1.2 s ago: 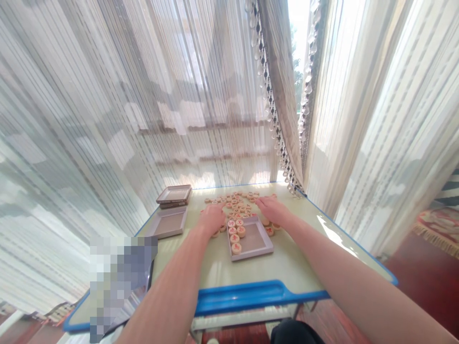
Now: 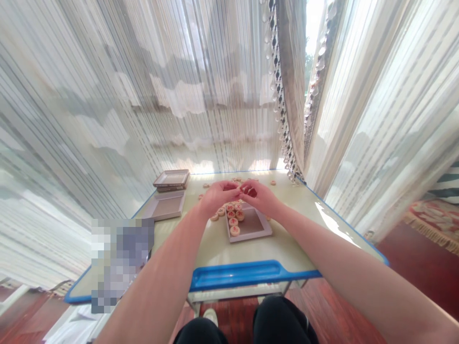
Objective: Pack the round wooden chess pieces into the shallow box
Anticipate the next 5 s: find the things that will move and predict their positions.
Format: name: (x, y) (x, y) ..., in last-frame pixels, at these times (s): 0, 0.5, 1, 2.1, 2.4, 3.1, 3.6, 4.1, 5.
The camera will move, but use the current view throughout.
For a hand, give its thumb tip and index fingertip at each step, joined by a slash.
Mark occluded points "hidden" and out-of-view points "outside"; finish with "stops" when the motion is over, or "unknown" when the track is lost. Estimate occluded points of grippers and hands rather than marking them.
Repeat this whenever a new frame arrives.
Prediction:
round wooden chess piece: (240, 188) (241, 193) (247, 197) (249, 219) (247, 224) (244, 225) stops
left hand: (242, 191)/(241, 191) (244, 194)/(239, 193) (231, 193)/(230, 194) (231, 199)/(225, 209) (231, 200)/(225, 209) (231, 201)/(226, 208) (231, 201)/(226, 207) (229, 199)/(225, 207) (226, 198)/(223, 206)
right hand: (240, 196)/(241, 191) (242, 198)/(240, 192) (252, 205)/(245, 195) (254, 223)/(251, 221) (251, 227)/(249, 224) (250, 227)/(250, 226) (249, 227)/(250, 226) (252, 226)/(249, 224) (253, 202)/(248, 204)

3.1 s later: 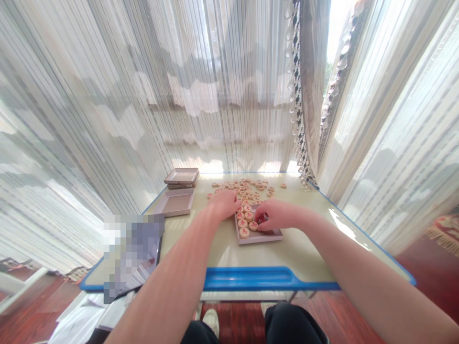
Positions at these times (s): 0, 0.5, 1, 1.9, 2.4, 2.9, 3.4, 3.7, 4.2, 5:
right hand: (259, 228)/(259, 228) (258, 228)/(259, 227) (261, 227)/(258, 225) (263, 203)/(257, 205) (267, 205)/(265, 205) (275, 208)/(273, 206) (277, 204)/(270, 203) (279, 203)/(278, 201) (281, 203)/(281, 209) (285, 213)/(284, 209)

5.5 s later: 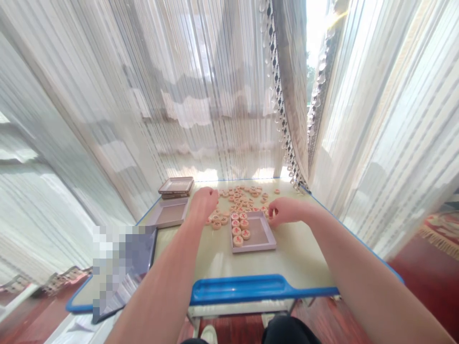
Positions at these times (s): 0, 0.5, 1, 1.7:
round wooden chess piece: (272, 221) (257, 238) (255, 240) (247, 243)
left hand: (216, 192)/(217, 202) (222, 195)/(221, 204) stops
right hand: (274, 223)/(271, 219) (263, 242)/(255, 239) (262, 241)/(256, 239) (254, 242)/(256, 238)

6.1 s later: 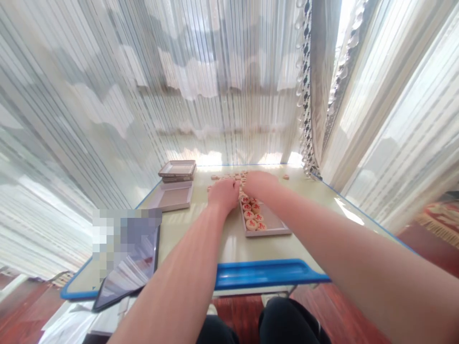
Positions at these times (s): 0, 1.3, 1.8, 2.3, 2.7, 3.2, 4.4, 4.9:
round wooden chess piece: hidden hidden hidden hidden hidden hidden (270, 209) (264, 199)
left hand: (238, 184)/(236, 191) (239, 190)/(248, 195) (241, 191)/(245, 193) (240, 191)/(242, 195) (239, 191)/(239, 196) (239, 190)/(239, 189) (247, 191)/(247, 194) (241, 193)/(243, 195)

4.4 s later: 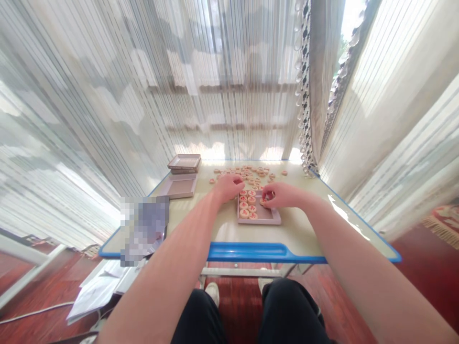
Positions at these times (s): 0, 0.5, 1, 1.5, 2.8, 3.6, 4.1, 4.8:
round wooden chess piece: (264, 203) (260, 194) (263, 194) (254, 199) (254, 197) (251, 197) stops
round wooden chess piece: hidden hidden hidden hidden hidden (219, 203) (220, 201) (240, 182)
left hand: (243, 185)/(243, 188) (238, 187)/(240, 189) (239, 185)/(239, 188) (239, 183)/(239, 188) (239, 183)/(242, 185) (221, 178)/(224, 174) (217, 195)/(215, 189) (241, 186)/(241, 179)
right hand: (264, 203)/(265, 201) (261, 195)/(261, 194) (262, 194)/(261, 192) (256, 201)/(255, 199) (254, 202)/(253, 201) (264, 189)/(259, 186) (265, 188)/(258, 188) (259, 185)/(255, 181)

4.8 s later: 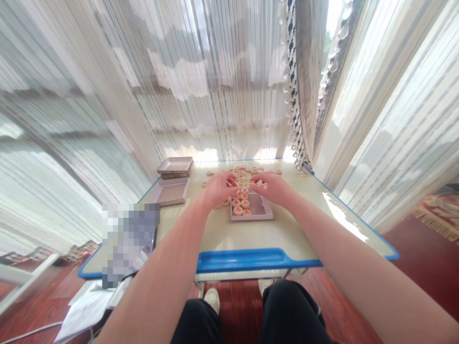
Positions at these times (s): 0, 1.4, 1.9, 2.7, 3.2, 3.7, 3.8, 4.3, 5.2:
round wooden chess piece: (234, 187) (246, 187) (246, 210) (244, 214) (245, 214) (245, 214) (244, 214) (244, 218) (244, 218)
left hand: (235, 192)/(234, 185) (250, 186)/(251, 183) (225, 173)/(224, 185) (229, 179)/(227, 191) (234, 186)/(230, 197) (234, 186)/(229, 197) (234, 186)/(229, 197) (235, 186)/(230, 198) (215, 189)/(223, 181)
right hand: (253, 190)/(250, 186) (248, 192)/(245, 188) (251, 210)/(248, 208) (249, 217)/(246, 215) (250, 214)/(250, 214) (251, 216)/(250, 215) (250, 216)/(250, 215) (258, 193)/(256, 193) (248, 193)/(244, 195)

